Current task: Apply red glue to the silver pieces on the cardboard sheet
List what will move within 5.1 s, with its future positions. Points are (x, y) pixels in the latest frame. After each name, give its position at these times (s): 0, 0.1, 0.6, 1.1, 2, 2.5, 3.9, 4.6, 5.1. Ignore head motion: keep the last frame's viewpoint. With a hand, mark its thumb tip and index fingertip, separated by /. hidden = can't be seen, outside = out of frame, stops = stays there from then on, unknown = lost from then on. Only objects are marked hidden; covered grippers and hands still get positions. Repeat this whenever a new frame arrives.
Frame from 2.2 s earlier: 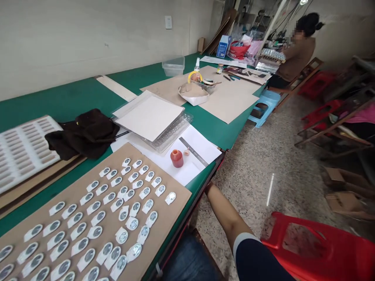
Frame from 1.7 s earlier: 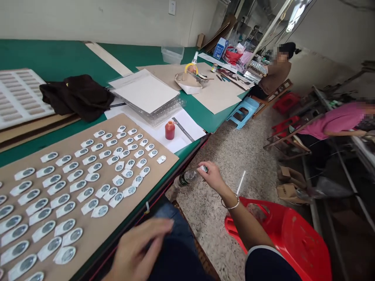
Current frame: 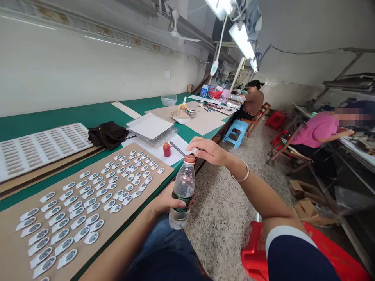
clear plastic water bottle: (183, 193) (183, 192) (176, 175) (187, 163) (185, 155) stops
white and green bottle cap: (193, 151) (198, 140) (188, 149) (179, 150) stops
left hand: (175, 208)/(181, 194) (178, 207)/(180, 191) (176, 184)/(167, 169) (180, 179)/(177, 165) (163, 160)/(164, 153) (163, 160)/(164, 151) (162, 162)/(165, 153) (162, 162)/(164, 152) (165, 159)/(165, 150)
right hand: (185, 154)/(176, 153) (184, 146)/(181, 138) (173, 153)/(173, 149) (175, 169)/(185, 154) (177, 166)/(177, 150) (178, 166)/(175, 151) (182, 165)/(176, 150) (183, 165)/(176, 149) (178, 165)/(178, 149)

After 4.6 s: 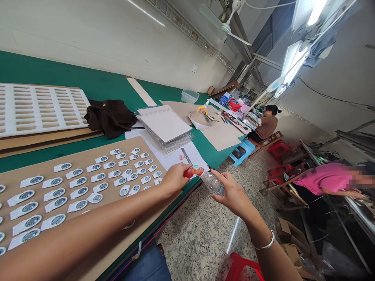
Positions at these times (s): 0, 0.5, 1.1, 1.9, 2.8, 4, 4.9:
clear plastic water bottle: (213, 183) (214, 184) (230, 200) (228, 208) (223, 205) (210, 204) (209, 221)
white and green bottle cap: (196, 166) (196, 166) (196, 166) (196, 166) (196, 166) (210, 184) (208, 199)
red glue bottle: (189, 173) (190, 170) (197, 117) (195, 38) (170, 160) stops
left hand: (178, 182)/(182, 169) (183, 180)/(184, 166) (197, 123)/(181, 92) (200, 25)/(186, 14) (168, 166)/(163, 155) (208, 183)/(203, 187) (204, 205)/(207, 199)
right hand: (204, 197)/(201, 173) (199, 196)/(203, 173) (212, 200)/(222, 181) (213, 206)/(221, 188) (208, 205)/(218, 190) (193, 209)/(203, 190) (191, 228)/(197, 199)

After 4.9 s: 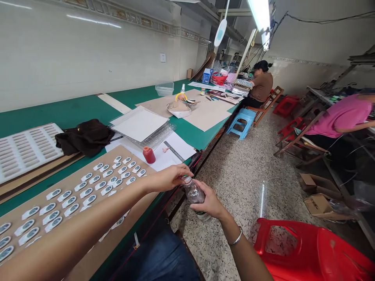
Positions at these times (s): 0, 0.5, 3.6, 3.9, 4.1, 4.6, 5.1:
needle nozzle cap: (165, 149) (165, 149) (165, 149) (165, 149) (164, 149) (156, 139) (153, 144)
left hand: (179, 185)/(184, 179) (180, 189)/(175, 189) (136, 162)/(130, 151) (145, 160)/(140, 150) (143, 158)/(138, 152) (144, 157)/(142, 151) (141, 164)/(140, 156)
right hand: (180, 209)/(181, 182) (180, 212)/(182, 186) (160, 197)/(160, 196) (165, 161)/(162, 159) (153, 152)/(152, 152) (140, 140)/(139, 144) (132, 146)/(135, 150)

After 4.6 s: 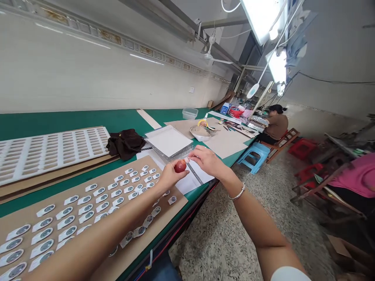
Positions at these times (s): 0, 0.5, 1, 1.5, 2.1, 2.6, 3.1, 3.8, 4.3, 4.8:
red glue bottle: (180, 166) (181, 172) (185, 175) (203, 173) (191, 172) (188, 173) (188, 172) (190, 173) (197, 176) (202, 171)
needle nozzle cap: (189, 159) (186, 164) (190, 169) (208, 159) (194, 167) (190, 167) (191, 167) (191, 167) (201, 165) (203, 167)
left hand: (177, 173)/(175, 167) (176, 179)/(175, 172) (180, 185)/(179, 178) (201, 180)/(200, 173) (187, 185)/(186, 175) (123, 153)/(122, 145) (131, 150)/(127, 147) (189, 181)/(187, 171) (196, 184)/(194, 181) (199, 180)/(197, 177)
right hand: (181, 159)/(179, 161) (177, 162)/(176, 166) (183, 168)/(180, 172) (199, 158)/(190, 154) (182, 170)/(179, 169) (181, 170)/(177, 169) (181, 169)/(178, 169) (182, 168)/(179, 169) (192, 165)/(186, 164) (193, 167)/(191, 165)

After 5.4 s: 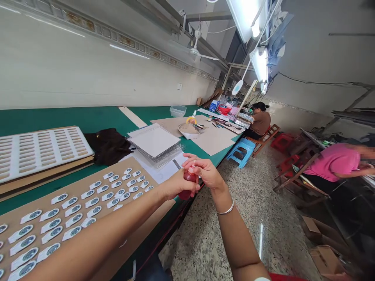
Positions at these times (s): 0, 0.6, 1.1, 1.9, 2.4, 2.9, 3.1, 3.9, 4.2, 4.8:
red glue bottle: (188, 184) (187, 185) (185, 187) (183, 194) (181, 188) (180, 177) (182, 190) (178, 184) (176, 189) (183, 183)
needle nozzle cap: (192, 169) (190, 170) (190, 172) (189, 176) (186, 175) (186, 176) (186, 177) (181, 173) (180, 172) (185, 167)
left hand: (189, 190)/(185, 187) (186, 194)/(183, 187) (182, 195)/(182, 190) (183, 200)/(181, 194) (182, 198)/(176, 193) (182, 193)/(180, 176) (182, 201)/(178, 197) (178, 191)/(174, 190) (157, 173)/(178, 188) (175, 189)/(182, 189)
right hand: (180, 172)/(174, 174) (181, 170)/(172, 172) (183, 172)/(173, 172) (179, 178)/(172, 180) (177, 175)/(170, 174) (171, 176)/(169, 174) (174, 179)/(168, 178) (169, 175)/(165, 174) (171, 171)/(164, 174) (178, 167)/(169, 171)

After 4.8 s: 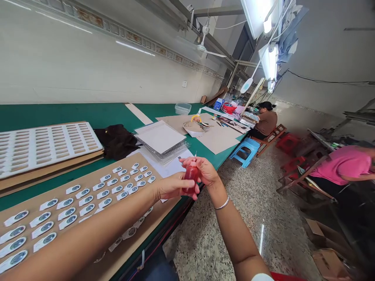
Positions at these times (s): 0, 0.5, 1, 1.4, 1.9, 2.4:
red glue bottle: (190, 179) (186, 187) (185, 180) (185, 171) (182, 168) (178, 165)
needle nozzle cap: (193, 164) (190, 171) (188, 170) (187, 164) (189, 160) (185, 158)
dark brown cloth: (117, 141) (117, 141) (117, 141) (117, 141) (117, 141) (114, 124)
left hand: (183, 184)/(190, 185) (186, 192)/(184, 188) (186, 188)/(181, 186) (181, 184)/(178, 166) (144, 166)/(143, 152) (101, 111)/(97, 113)
right hand: (186, 163)/(177, 167) (184, 172)/(173, 175) (179, 170)/(171, 175) (181, 175)/(178, 167) (171, 171)/(174, 165) (169, 167)/(171, 162)

